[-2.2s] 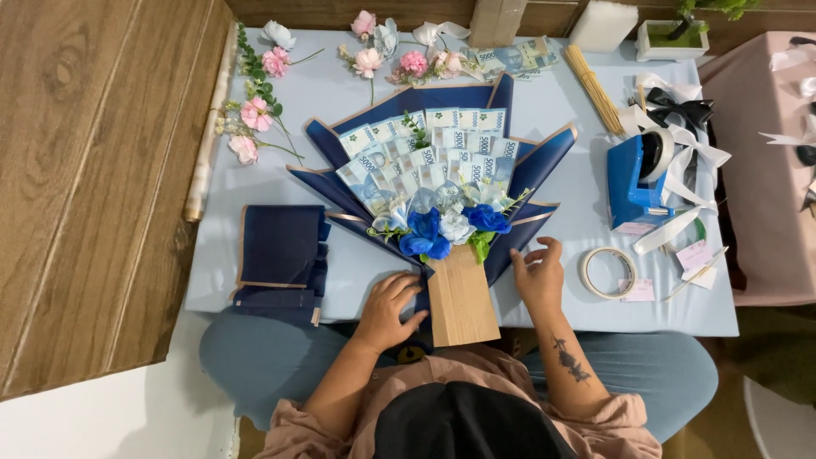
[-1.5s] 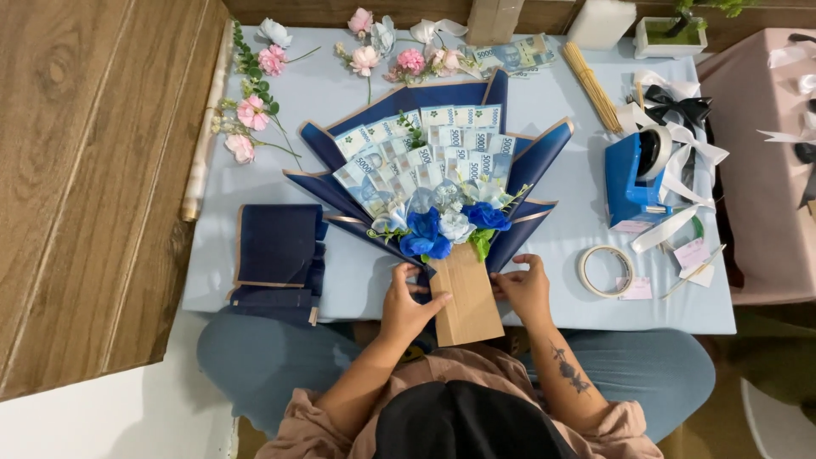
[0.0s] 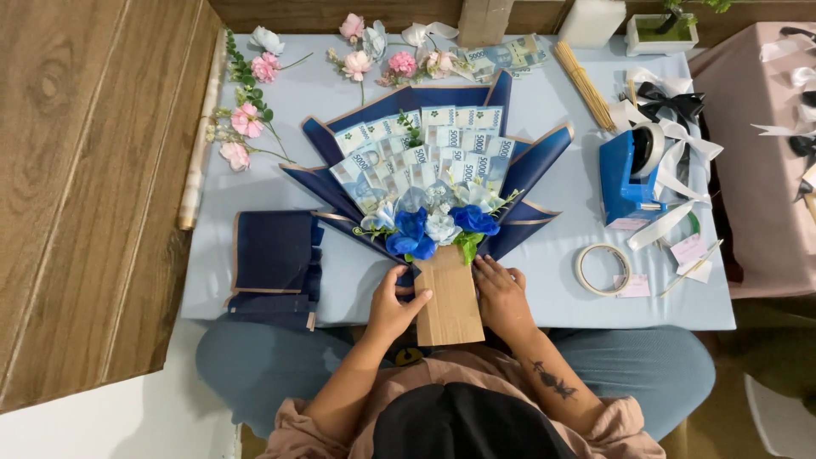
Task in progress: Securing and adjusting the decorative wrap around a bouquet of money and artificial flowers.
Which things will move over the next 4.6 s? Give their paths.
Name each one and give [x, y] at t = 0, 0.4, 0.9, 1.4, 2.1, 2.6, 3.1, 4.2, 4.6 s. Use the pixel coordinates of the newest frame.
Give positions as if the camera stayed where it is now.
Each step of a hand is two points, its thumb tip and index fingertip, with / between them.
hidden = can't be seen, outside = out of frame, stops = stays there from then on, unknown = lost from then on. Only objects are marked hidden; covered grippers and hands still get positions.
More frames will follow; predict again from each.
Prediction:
left hand: [431, 292]/[407, 267] [437, 292]/[413, 266] [438, 298]/[410, 271] [434, 297]/[395, 275] [436, 295]/[418, 272] [435, 292]/[432, 270] [438, 295]/[433, 272] [434, 292]/[429, 269] [435, 288]/[428, 265]
right hand: [476, 280]/[468, 267] [483, 275]/[475, 268] [488, 278]/[475, 271] [488, 279]/[477, 271] [494, 273]/[495, 275] [486, 274]/[489, 276] [483, 273]/[493, 270] [484, 264]/[513, 233] [482, 262]/[515, 225]

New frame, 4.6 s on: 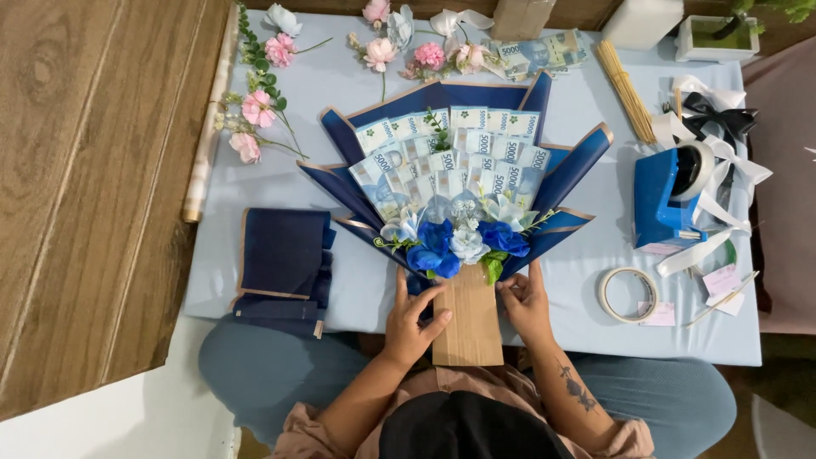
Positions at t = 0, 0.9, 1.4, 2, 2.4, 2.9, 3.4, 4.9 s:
left hand: [451, 311]/[446, 287] [453, 313]/[408, 269] [476, 307]/[475, 304] [477, 327]/[501, 270] [458, 293]/[493, 277] [468, 310]/[506, 269] [477, 318]/[505, 267] [468, 306]/[500, 268]
right hand: [501, 283]/[538, 247] [500, 283]/[505, 279] [500, 281]/[502, 275] stops

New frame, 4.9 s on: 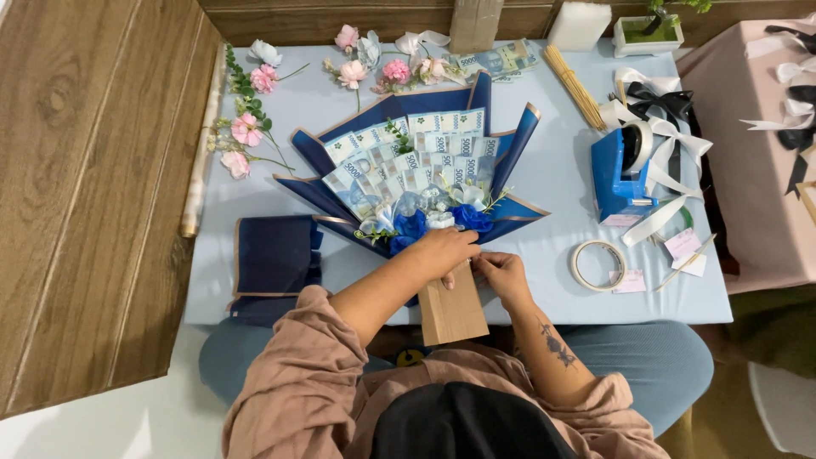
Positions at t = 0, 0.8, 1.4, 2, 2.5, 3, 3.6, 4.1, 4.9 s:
money and flower bouquet in navy wrap: [423, 194] [425, 193] [426, 191] [426, 192] [426, 192] [427, 193] [427, 194] [433, 190] [454, 164]
left hand: [450, 290]/[478, 252] [459, 298]/[478, 248] [465, 289]/[477, 251] [417, 296]/[410, 264] [416, 297]/[410, 264] [407, 277]/[383, 259] [403, 276]/[397, 273] [436, 280]/[415, 269] [435, 279]/[414, 255]
right hand: [476, 259]/[475, 260] [477, 259]/[475, 258] [477, 258]/[476, 257] [471, 263]/[478, 263] [471, 262]/[478, 261] [471, 260]/[481, 258] [460, 266]/[476, 260] [466, 262]/[478, 258] [501, 266]/[498, 258]

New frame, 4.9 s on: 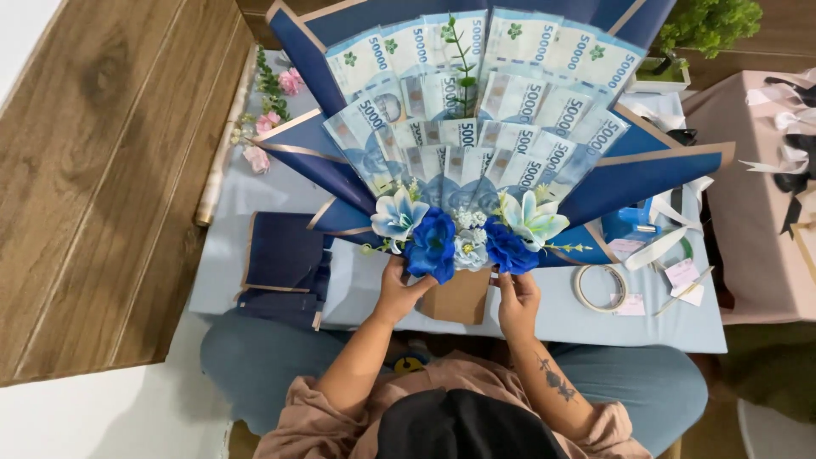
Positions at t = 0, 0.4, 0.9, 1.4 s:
money and flower bouquet in navy wrap: [465, 172] [464, 173] [452, 182] [442, 199]
left hand: [441, 279]/[422, 255] [439, 281]/[419, 253] [438, 275]/[416, 262] [429, 275]/[407, 266]
right hand: [504, 269]/[501, 262] [503, 271]/[500, 259] [485, 269]/[486, 258] [473, 272]/[475, 267]

